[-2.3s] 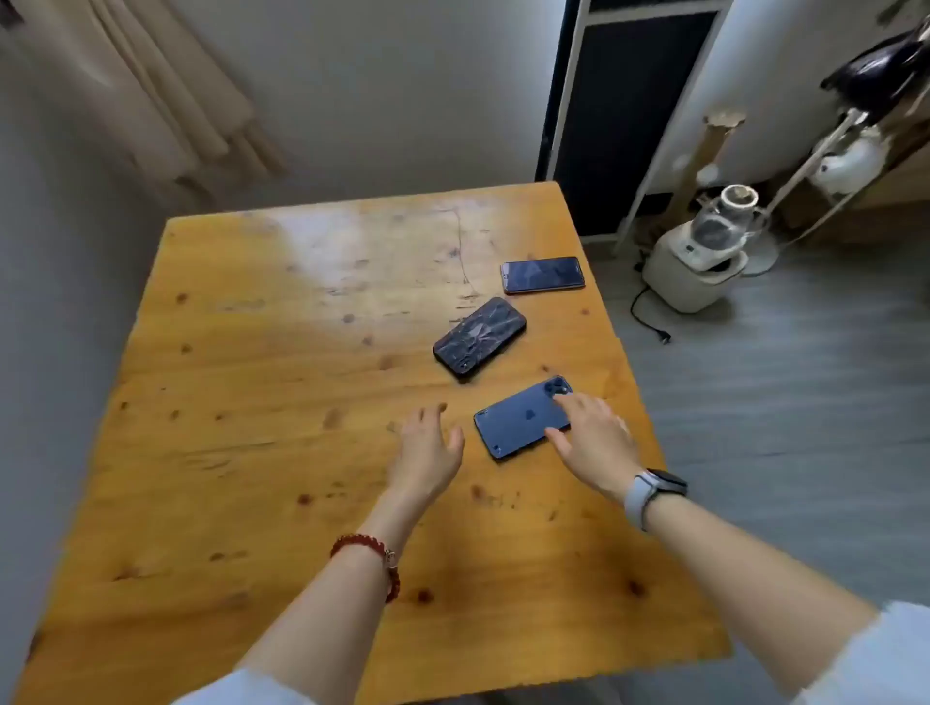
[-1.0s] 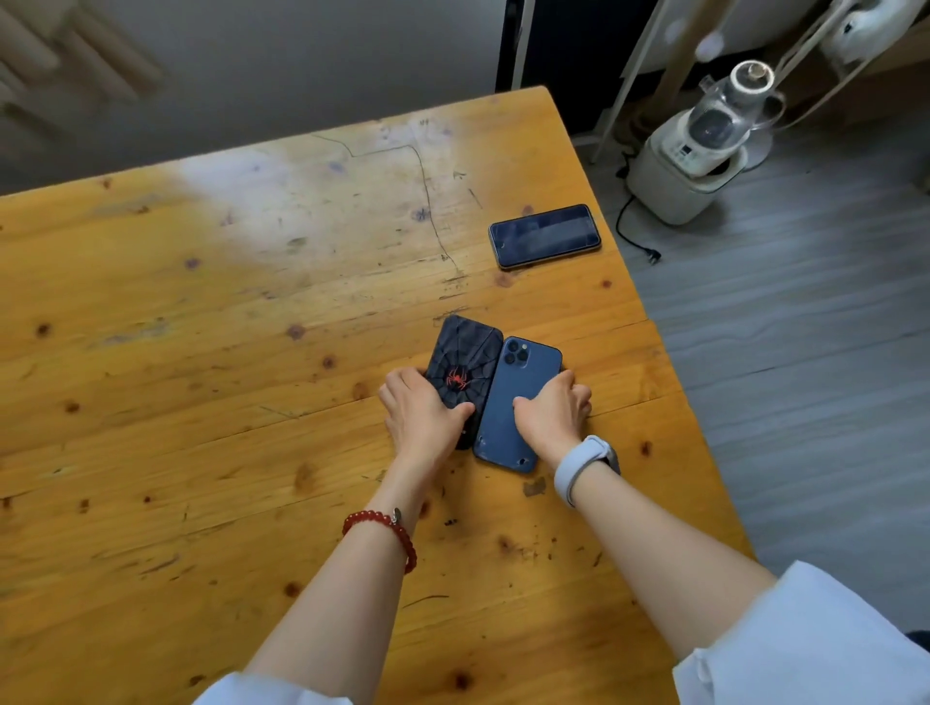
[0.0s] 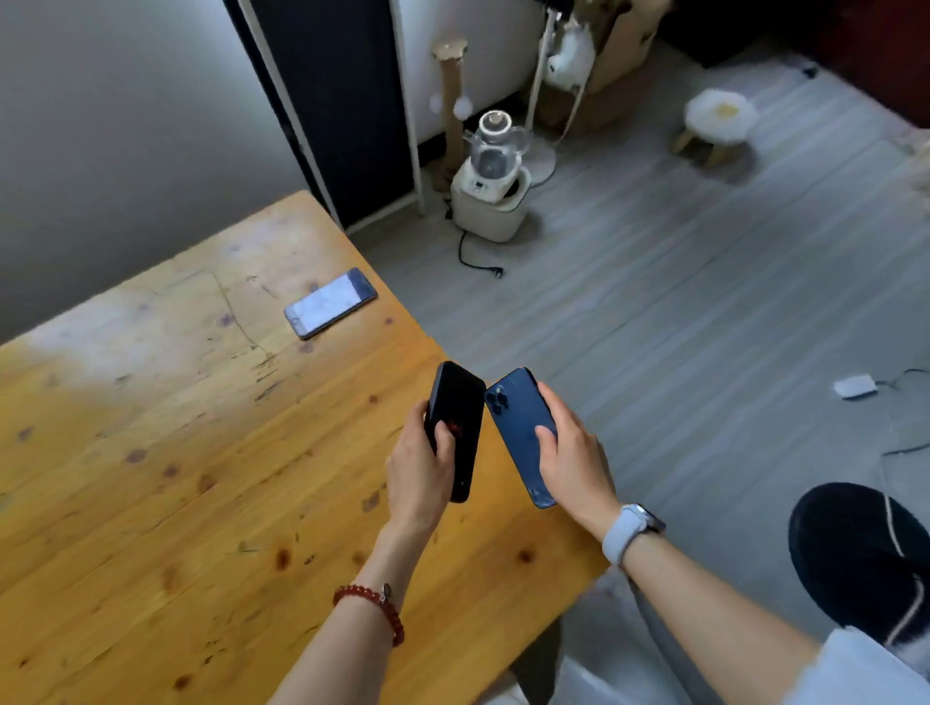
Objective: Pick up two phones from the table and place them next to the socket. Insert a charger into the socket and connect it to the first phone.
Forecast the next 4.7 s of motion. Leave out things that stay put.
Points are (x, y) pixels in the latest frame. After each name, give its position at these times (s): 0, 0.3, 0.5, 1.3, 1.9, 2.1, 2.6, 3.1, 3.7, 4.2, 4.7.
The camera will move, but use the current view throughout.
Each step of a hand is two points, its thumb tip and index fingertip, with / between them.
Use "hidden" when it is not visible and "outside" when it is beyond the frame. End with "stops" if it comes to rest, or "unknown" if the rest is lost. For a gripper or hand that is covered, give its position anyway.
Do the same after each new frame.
blue phone: (525, 436) (765, 378) (893, 343) outside outside outside outside outside outside stops
black phone with spider case: (455, 430) (694, 353) (823, 312) outside outside outside outside outside outside stops
left hand: (443, 417)/(434, 393) (683, 341)/(669, 324) (809, 297)/(789, 281) outside outside outside outside outside outside outside outside
right hand: (544, 422)/(542, 378) (798, 365)/(795, 327) (929, 334)/(924, 300) outside outside outside outside outside outside outside outside

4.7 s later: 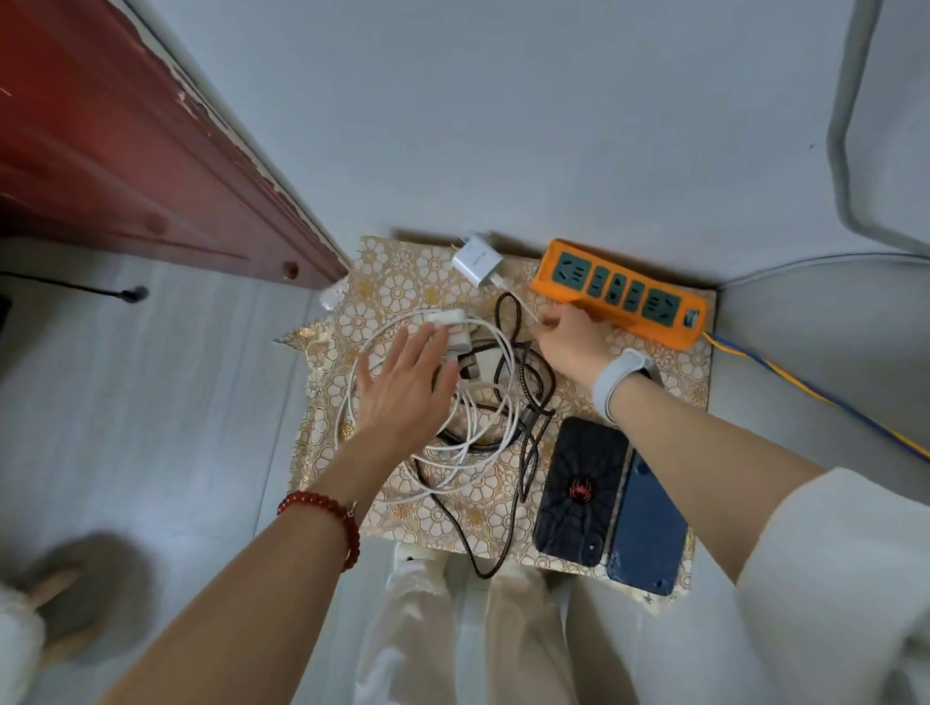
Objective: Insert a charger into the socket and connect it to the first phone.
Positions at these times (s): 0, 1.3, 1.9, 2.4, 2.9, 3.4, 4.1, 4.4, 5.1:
plain white charger plug: (475, 260) (675, 326) (704, 294) (689, 301) (666, 301) stops
white charging cable: (523, 305) (753, 314) (653, 369) (650, 381) (641, 383) (626, 385) (608, 258) (596, 193) (610, 238)
left hand: (454, 357)/(444, 320) (686, 353)/(661, 307) (613, 322)/(606, 250) (600, 315)/(573, 267) (596, 316)/(570, 267) (605, 340)/(595, 309) (576, 283)/(591, 284) (609, 219)/(621, 218) (560, 299)/(569, 306)
right hand: (534, 319)/(534, 324) (694, 327)/(702, 298) (706, 305)/(718, 275) (695, 312)/(700, 268) (660, 313)/(666, 272) (654, 319)/(690, 263) (657, 317)/(641, 296) (565, 327)/(542, 312) (682, 294)/(670, 287)

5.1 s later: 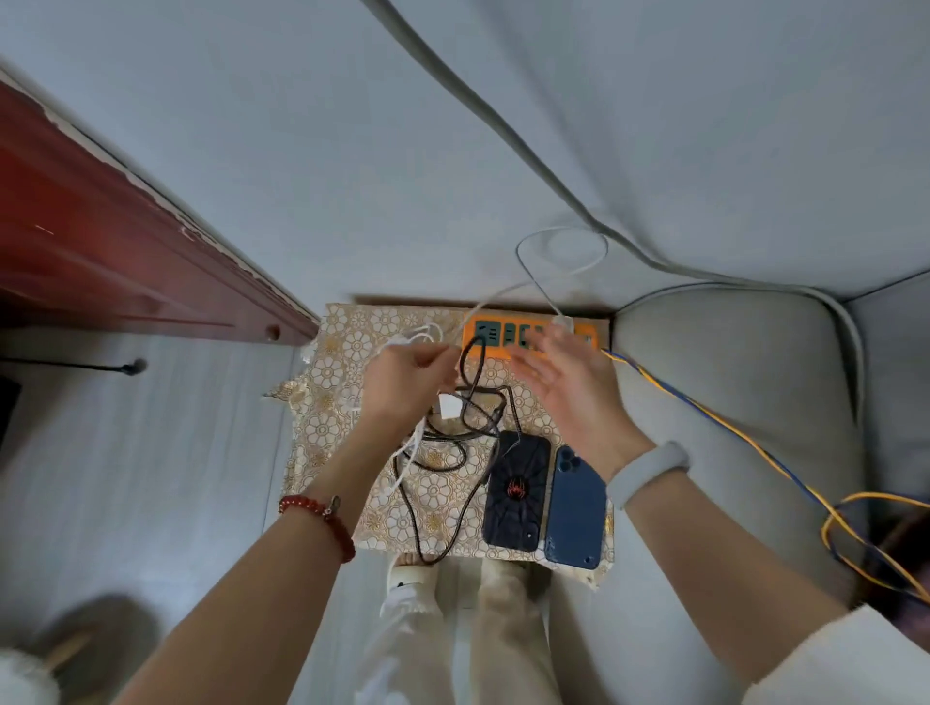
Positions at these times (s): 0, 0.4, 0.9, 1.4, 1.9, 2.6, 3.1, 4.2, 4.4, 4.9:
blue phone: (577, 507) (577, 507) (577, 507) (577, 507) (577, 507) (577, 507) (577, 507) (596, 496) stops
white charging cable: (487, 298) (431, 301) (490, 315) (416, 358) (471, 454) (483, 597) (487, 624) (513, 620) stops
left hand: (456, 343)/(464, 347) (425, 296)/(440, 303) (439, 372)/(447, 365) (378, 284)/(389, 288) (370, 411)/(387, 406) (429, 530)/(428, 494) (550, 561)/(590, 512) (568, 553)/(634, 503) stops
right hand: (532, 332)/(528, 328) (441, 366)/(431, 357) (540, 291)/(527, 291) (453, 382)/(424, 399) (520, 468)/(505, 471) (604, 580)/(586, 586) (587, 588)/(583, 581) (614, 569)/(599, 569) (613, 573)/(601, 588) (619, 564)/(606, 572)

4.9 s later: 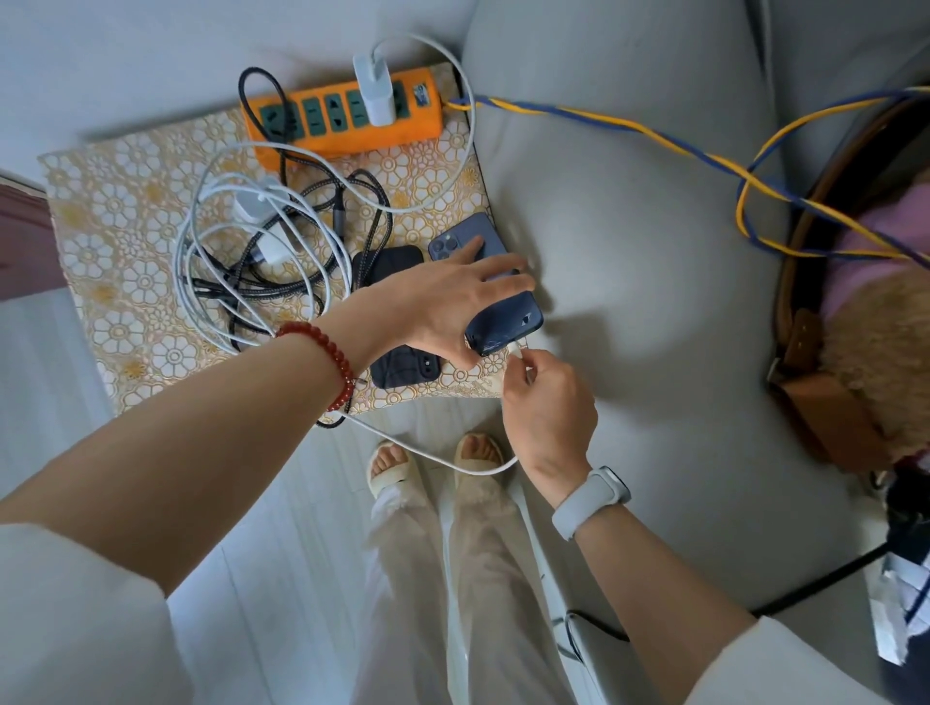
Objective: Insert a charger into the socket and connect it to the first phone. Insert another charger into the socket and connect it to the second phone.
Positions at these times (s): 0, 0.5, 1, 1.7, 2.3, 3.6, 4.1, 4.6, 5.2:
blue phone: (487, 285) (477, 289) (449, 275) stops
white charger plug with orange mark: (254, 205) (254, 205) (254, 205) (254, 205) (201, 218) (324, 79) (338, 90) (320, 87) (329, 91)
coiled white charging cable: (262, 265) (262, 265) (262, 265) (262, 265) (248, 308) (172, 311) (154, 311) stops
left hand: (475, 361)/(531, 280) (462, 355)/(498, 283) (419, 374)/(411, 308) (311, 362)/(315, 358) (164, 264)/(112, 213) (63, 316)/(1, 304) (314, 172)/(298, 117) (282, 188)/(263, 149) (300, 190)/(266, 134)
right hand: (521, 349)/(513, 366) (507, 364)/(503, 370) (462, 346)/(454, 285) (354, 236)/(351, 214) (181, 241)/(172, 232) (352, 51)/(332, 54) (331, 26)/(341, 40) (313, 42)/(321, 38) (335, 66)/(348, 74)

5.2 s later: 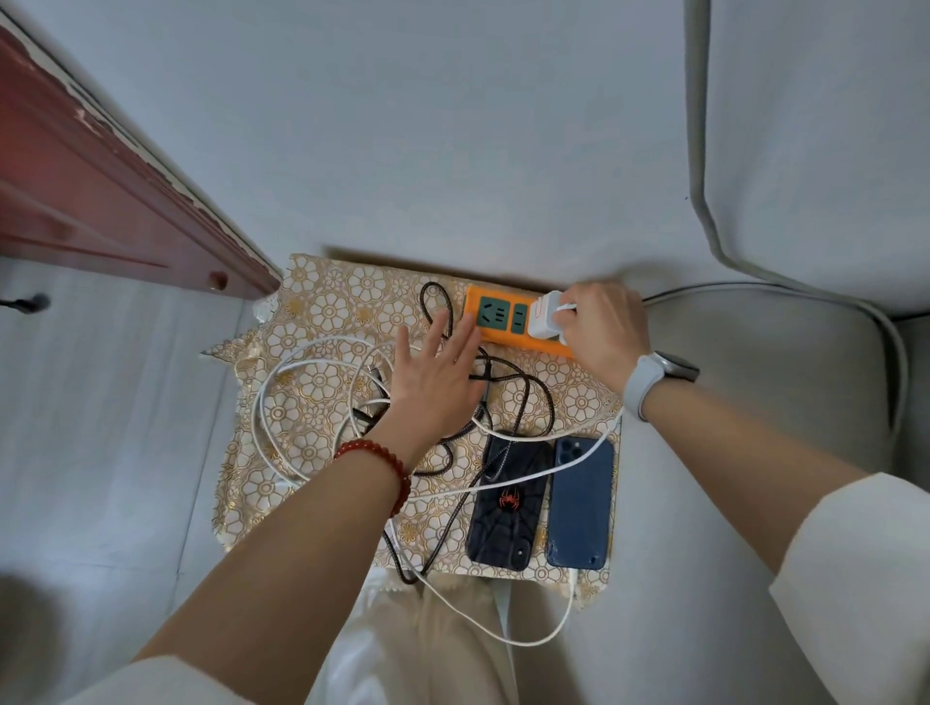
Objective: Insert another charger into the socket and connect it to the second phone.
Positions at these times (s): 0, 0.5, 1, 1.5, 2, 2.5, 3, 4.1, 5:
white charging cable: (509, 641) (509, 641) (509, 641) (509, 641) (537, 651) (564, 612) (636, 589) hidden hidden
coiled white charging cable: (320, 411) (320, 411) (324, 417) (332, 458) (326, 431) (327, 430) (340, 433) (392, 437) (479, 459)
left hand: (488, 372)/(478, 318) (486, 372)/(478, 325) (438, 414)/(444, 411) (353, 391)/(368, 436) (333, 459)/(347, 462) (346, 484)/(346, 466) (412, 529)/(437, 483) (308, 423)/(345, 432) (487, 629)/(522, 643)
right hand: (564, 308)/(566, 310) (565, 313)/(555, 303) (481, 458)/(464, 431) (479, 456)/(459, 386) (558, 481)/(528, 480) (643, 486)/(621, 494) (670, 491)/(647, 483) (451, 566)/(440, 466) (609, 379)/(575, 362)

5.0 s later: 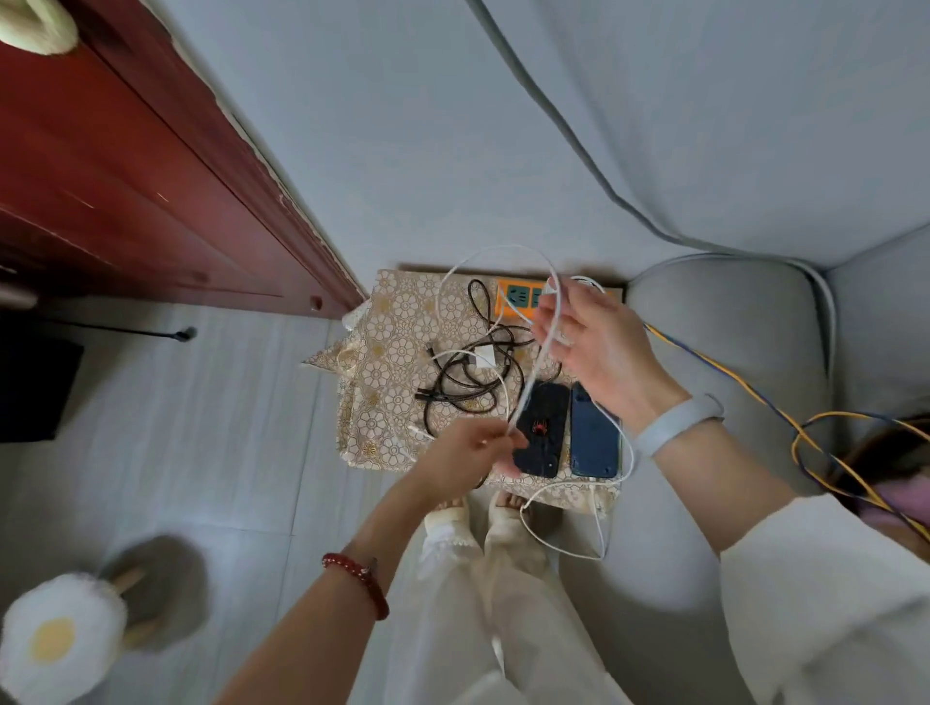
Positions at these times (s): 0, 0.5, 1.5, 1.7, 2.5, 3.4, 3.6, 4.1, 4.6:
black phone with spider case: (541, 429) (541, 429) (541, 429) (541, 429) (541, 429) (547, 441) (533, 467) (531, 440) (492, 403)
coiled white charging cable: (501, 342) (396, 397) (423, 456) (434, 430) (458, 427) (468, 426) (460, 425) (447, 416) (431, 423)
left hand: (513, 437)/(532, 441) (331, 342)/(335, 328) (412, 379)/(439, 388) (413, 407)/(432, 402) (504, 465)/(509, 455) (539, 488)/(496, 452) (514, 520)/(483, 467) (500, 467)/(452, 426) (479, 406)/(485, 389)
right hand: (560, 290)/(543, 283) (426, 460)/(437, 471) (466, 478)/(445, 506) (465, 433)/(443, 436) (597, 454)/(584, 450) (622, 450)/(604, 440) (596, 436)/(581, 441) (565, 449)/(588, 462) (552, 437)/(549, 461)

